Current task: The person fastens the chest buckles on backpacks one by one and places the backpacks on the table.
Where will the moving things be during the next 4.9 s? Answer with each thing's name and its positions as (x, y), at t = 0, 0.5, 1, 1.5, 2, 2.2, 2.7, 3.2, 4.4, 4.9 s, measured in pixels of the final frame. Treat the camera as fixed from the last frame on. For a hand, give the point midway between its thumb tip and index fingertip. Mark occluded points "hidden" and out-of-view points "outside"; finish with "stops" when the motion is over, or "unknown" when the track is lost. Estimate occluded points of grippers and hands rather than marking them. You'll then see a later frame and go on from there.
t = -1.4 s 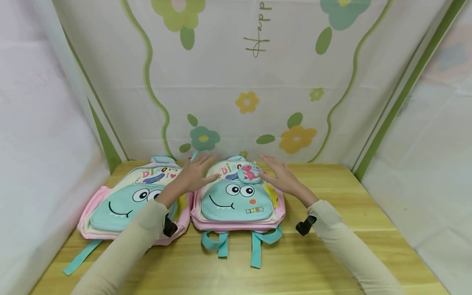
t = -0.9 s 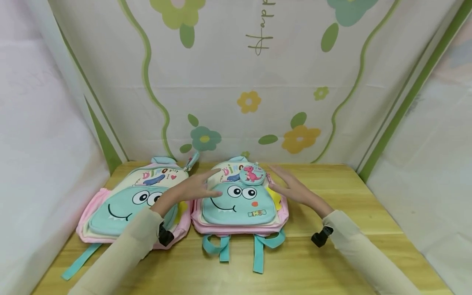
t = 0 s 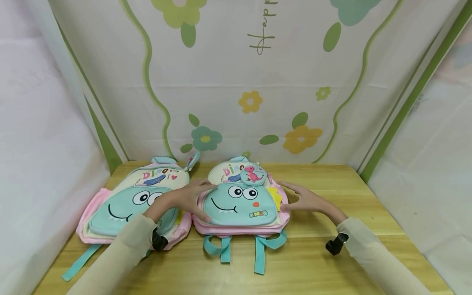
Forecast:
pink and teal dinosaur backpack with round pouch: (240, 199) (241, 200) (241, 199) (245, 199) (254, 200) (257, 201) (262, 202) (278, 199) (294, 183) (288, 181)
left hand: (213, 204) (211, 208) (215, 207) (221, 210) (232, 212) (235, 213) (239, 215) (255, 214) (289, 207) (288, 212)
right hand: (280, 195) (281, 208) (281, 211) (282, 211) (288, 209) (291, 211) (296, 207) (307, 185) (290, 157) (276, 159)

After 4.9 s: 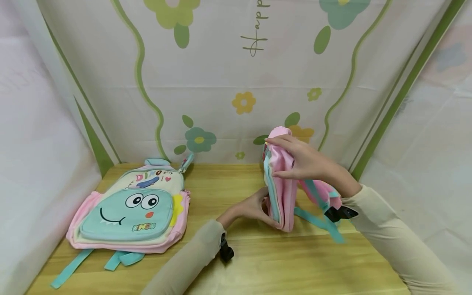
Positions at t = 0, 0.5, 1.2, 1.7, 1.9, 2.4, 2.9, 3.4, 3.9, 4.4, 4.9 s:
pink and teal dinosaur backpack with round pouch: (282, 180) (280, 181) (275, 181) (267, 178) (264, 178) (253, 179) (247, 180) (244, 182) (243, 185) (243, 187) (256, 192)
left hand: (283, 210) (265, 175) (261, 147) (250, 153) (245, 156) (230, 160) (219, 164) (212, 168) (211, 178) (213, 187) (226, 197)
right hand: (271, 159) (269, 158) (261, 159) (258, 165) (257, 169) (257, 175) (271, 175) (278, 191) (277, 206) (278, 208) (289, 211)

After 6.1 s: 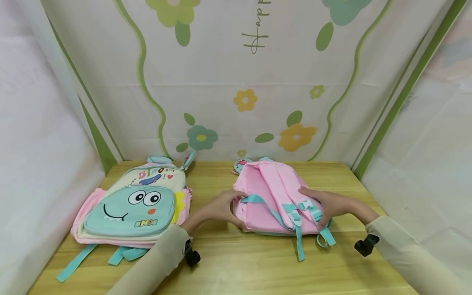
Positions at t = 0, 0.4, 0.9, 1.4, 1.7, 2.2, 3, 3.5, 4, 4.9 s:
left hand: (246, 212) (255, 210) (256, 210) (264, 199) (278, 197) (299, 202) (304, 209) (304, 211) (303, 212) (303, 216)

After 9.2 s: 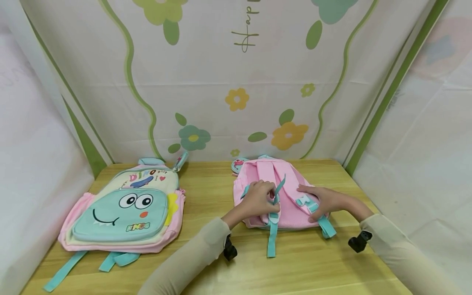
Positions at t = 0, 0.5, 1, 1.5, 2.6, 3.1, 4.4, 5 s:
right hand: (304, 205) (305, 205) (305, 206) (306, 209) (295, 208) (294, 205) (295, 196) (292, 199)

